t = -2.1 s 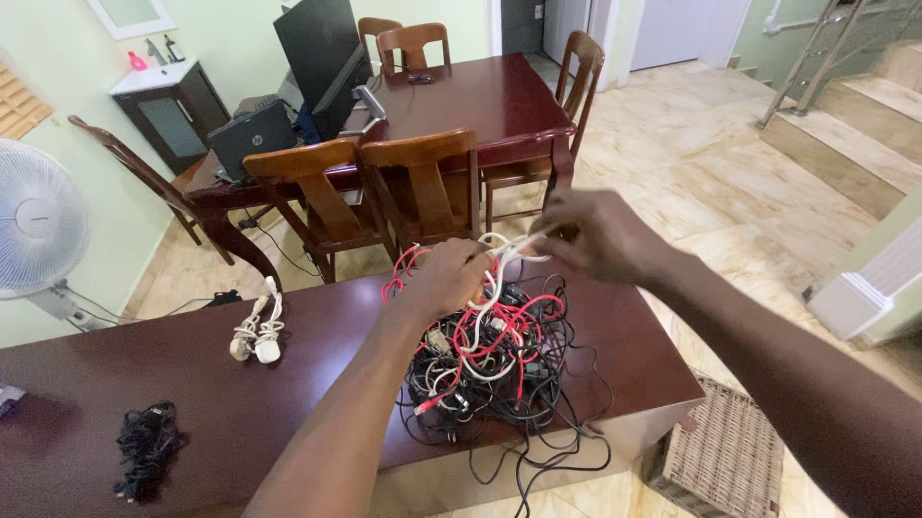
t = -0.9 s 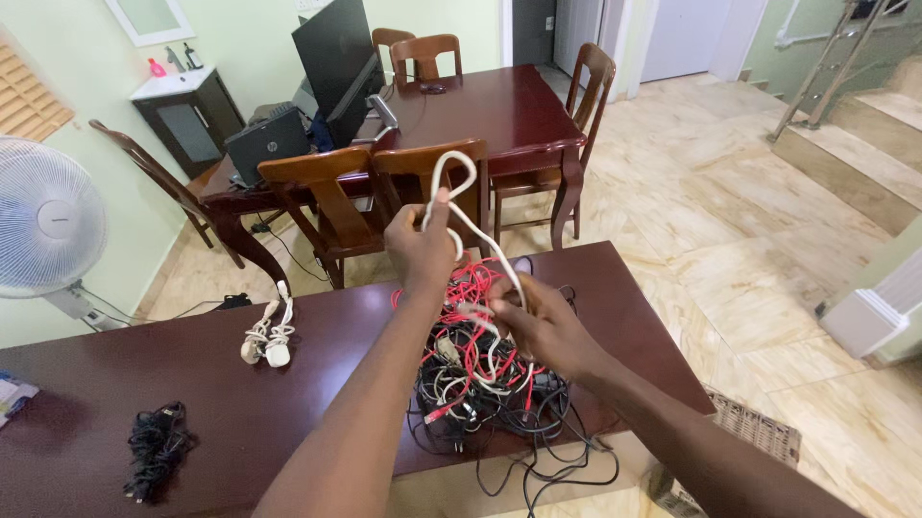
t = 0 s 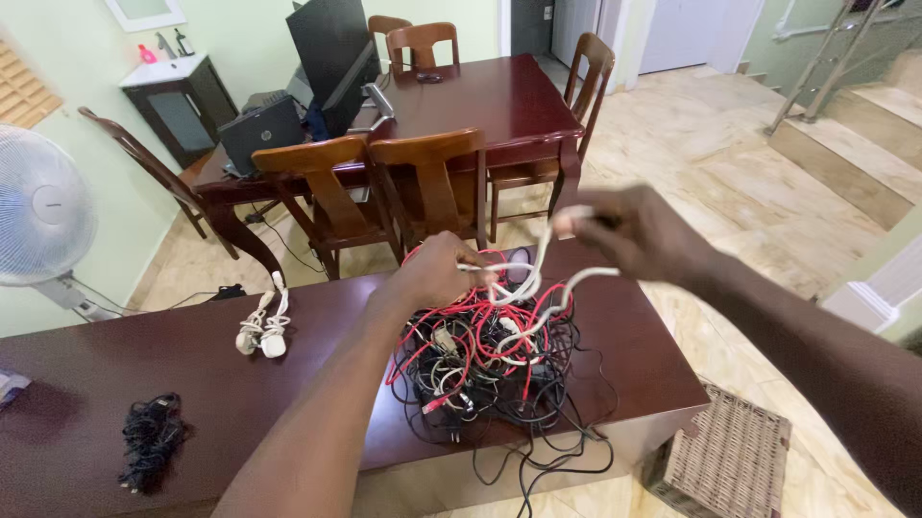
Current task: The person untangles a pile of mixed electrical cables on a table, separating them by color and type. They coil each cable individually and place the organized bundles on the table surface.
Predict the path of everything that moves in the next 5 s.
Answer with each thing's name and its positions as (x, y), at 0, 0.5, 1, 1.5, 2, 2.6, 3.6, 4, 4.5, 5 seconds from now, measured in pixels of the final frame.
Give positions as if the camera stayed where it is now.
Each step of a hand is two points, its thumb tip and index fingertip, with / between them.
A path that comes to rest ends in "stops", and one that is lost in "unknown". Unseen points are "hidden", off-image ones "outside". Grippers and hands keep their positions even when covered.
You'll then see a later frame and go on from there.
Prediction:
white power cable: (516, 279) (503, 243) (459, 230) (452, 236) (504, 279) (509, 237) (433, 203) (485, 227) (490, 219) (457, 233)
left hand: (492, 280)/(490, 269) (517, 256)/(519, 240) (476, 213)/(466, 244) (466, 229)/(452, 239) (489, 303)/(493, 294) (538, 251)/(519, 224) (447, 209)/(426, 203) (472, 252)/(484, 221) (481, 236)/(495, 227) (453, 215)/(467, 221)
right hand: (569, 231)/(563, 230) (514, 243)/(501, 252) (510, 274)/(526, 307) (520, 315)/(531, 318) (540, 244)/(543, 236) (539, 242)/(533, 261) (544, 331)/(552, 336) (523, 190)/(530, 189) (513, 198)/(516, 214) (505, 265)/(528, 296)

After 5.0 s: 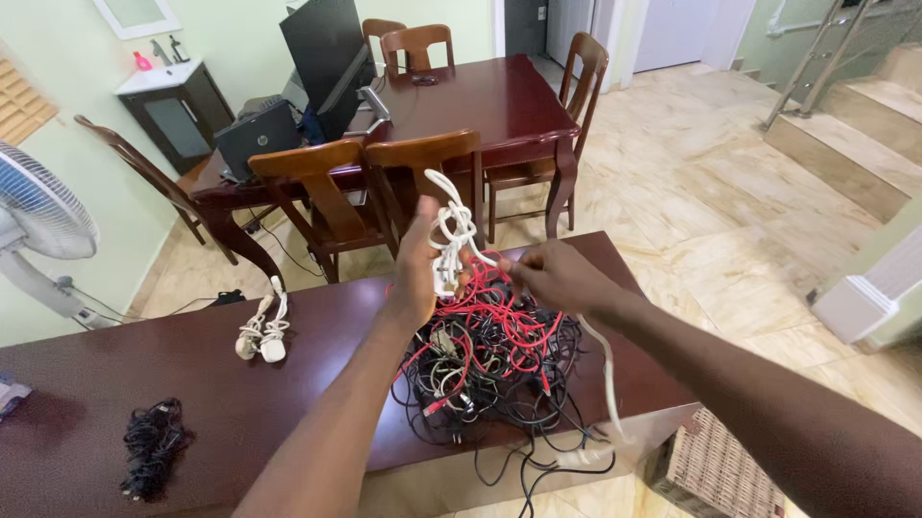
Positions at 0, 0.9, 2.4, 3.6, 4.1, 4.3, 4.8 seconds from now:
white power cable: (452, 235) (434, 207) (466, 242) (499, 285) (507, 258) (493, 242) (465, 236)
left hand: (447, 217)/(462, 223) (453, 210)/(444, 197) (490, 250)/(472, 229) (486, 255)/(499, 286) (533, 280)/(505, 231) (513, 257)/(505, 238) (477, 248)/(461, 225)
right hand: (501, 266)/(524, 297) (514, 325)/(506, 341) (507, 291)/(507, 326) (509, 230)/(509, 230) (529, 246)/(533, 269) (524, 274)/(518, 299) (510, 345)/(516, 357)

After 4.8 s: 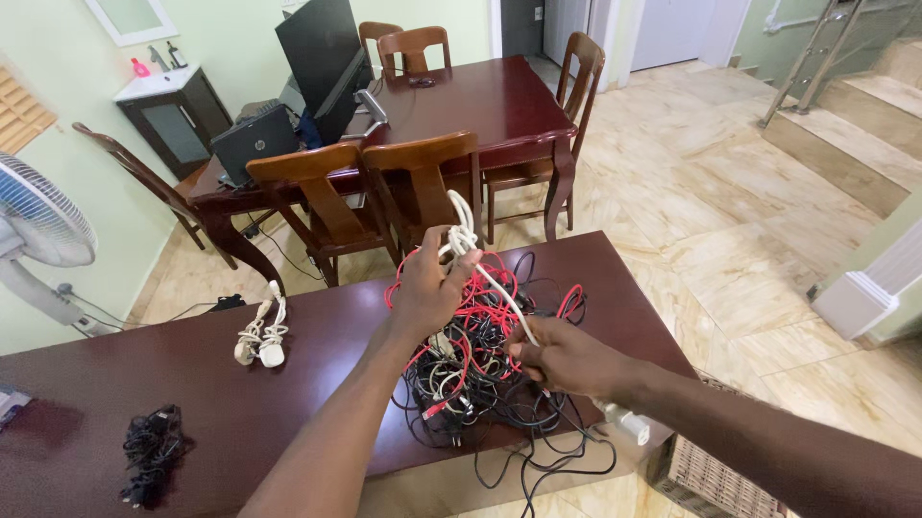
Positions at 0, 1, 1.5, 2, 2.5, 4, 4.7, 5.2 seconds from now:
white power cable: (461, 239) (483, 273) (512, 283) (490, 266) (476, 268) (507, 292) (492, 269) (519, 283)
left hand: (473, 250)/(457, 227) (468, 256)/(478, 265) (482, 268)/(488, 231) (446, 246)/(493, 264) (499, 276)/(487, 268) (519, 325)/(505, 291) (511, 292)/(505, 262) (551, 296)/(530, 287)
right hand: (508, 348)/(514, 360) (535, 307)/(511, 302) (499, 217)/(511, 233) (521, 278)/(522, 297) (536, 293)/(541, 286) (510, 267)/(525, 247) (495, 238)/(494, 236) (524, 205)/(526, 218)

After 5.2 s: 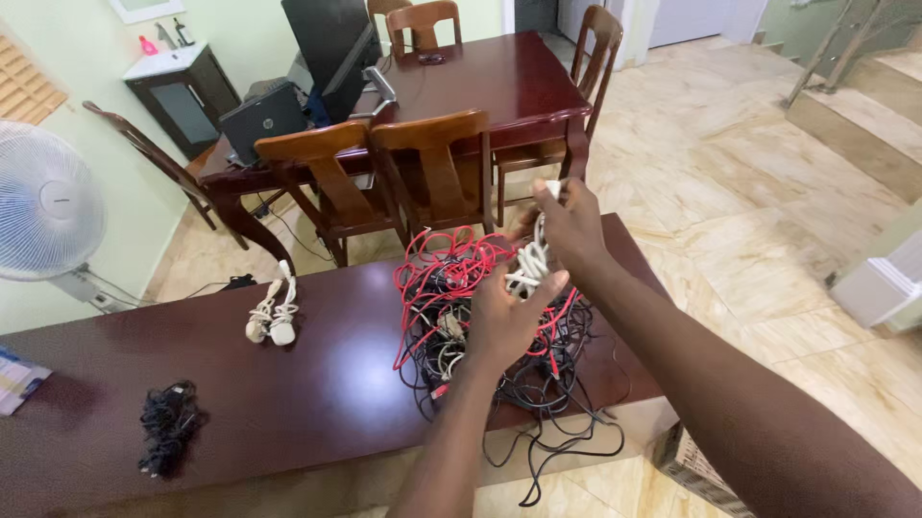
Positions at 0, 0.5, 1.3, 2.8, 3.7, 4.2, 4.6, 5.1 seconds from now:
white power cable: (532, 262) (542, 269) (526, 266) (244, 322) (231, 317) (240, 325) stops
left hand: (564, 276)/(543, 266) (561, 285)/(555, 282) (481, 268)/(526, 271) (240, 347)/(234, 343) (233, 315)/(231, 309) (369, 276)/(379, 275) (483, 292)/(493, 292) (528, 340)/(534, 333)
right hand: (538, 182)/(540, 196) (541, 186)/(539, 202) (564, 185)/(515, 210) (235, 315)/(247, 294) (243, 318)/(245, 307) (387, 259)/(384, 268) (565, 227)/(546, 242) (586, 319)/(583, 304)

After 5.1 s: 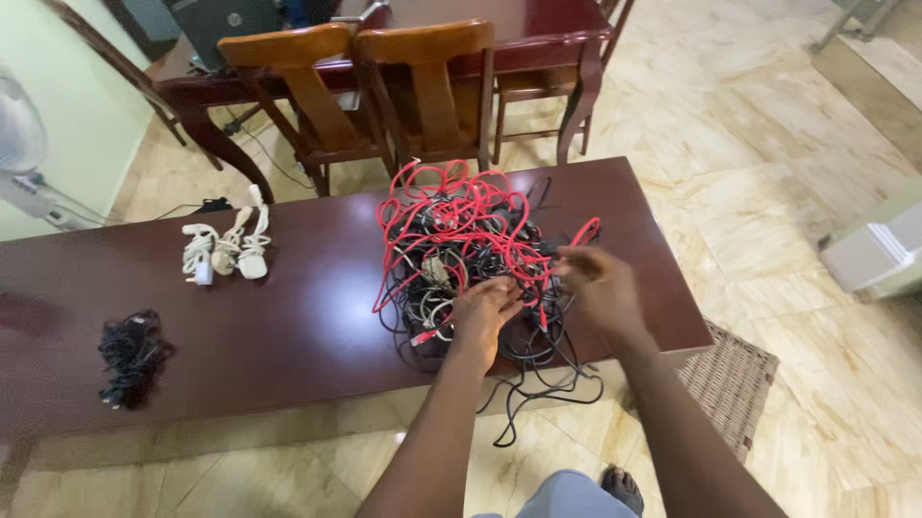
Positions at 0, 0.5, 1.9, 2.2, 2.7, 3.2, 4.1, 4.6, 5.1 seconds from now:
black power cable: hidden hidden (598, 170) (595, 166) (583, 193) (584, 277) (576, 244) (595, 227) (590, 245)
left hand: (504, 288)/(510, 281) (527, 288)/(525, 273) (480, 279)/(478, 285) (532, 237)/(519, 222) (588, 205)/(594, 222) (583, 175)/(598, 188) (542, 309)/(534, 299) (555, 311)/(552, 294) (562, 299)/(561, 290)
right hand: (564, 271)/(563, 255) (548, 274)/(546, 266) (658, 15)/(649, 16) (644, 2)/(631, 6) (611, 82)/(617, 62) (583, 285)/(588, 287) (618, 191)/(615, 203) (677, 136)/(661, 152) (565, 275)/(568, 275)

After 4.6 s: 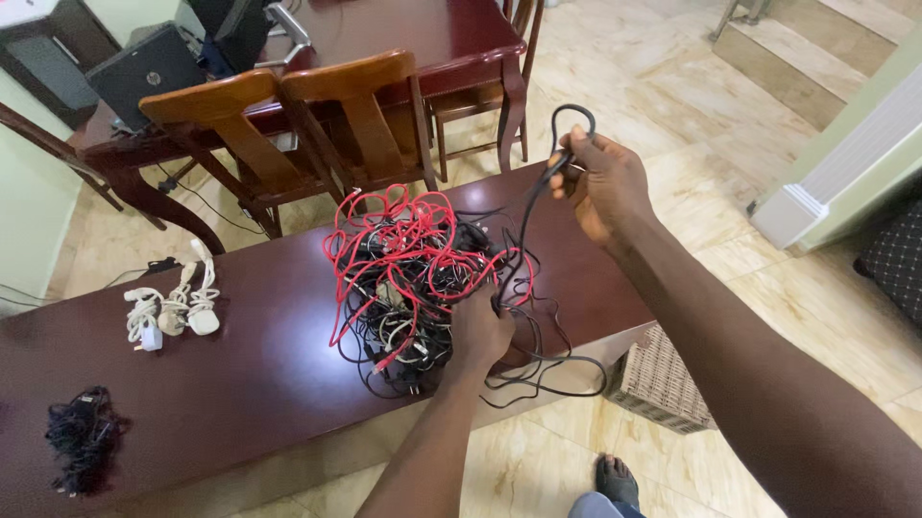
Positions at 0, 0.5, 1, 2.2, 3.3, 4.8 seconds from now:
black power cable: (524, 223) (526, 240) (522, 223) (526, 189) (480, 110) (541, 223)
left hand: (505, 308)/(500, 292) (508, 295)/(506, 287) (471, 323)/(468, 292) (448, 105)/(469, 130) (487, 196)/(502, 206) (411, 230)/(404, 231)
right hand: (576, 130)/(567, 146) (508, 272)/(511, 272) (554, 155)/(551, 163) (525, 312)/(533, 317) (504, 152)/(481, 158) (506, 160)/(492, 180)

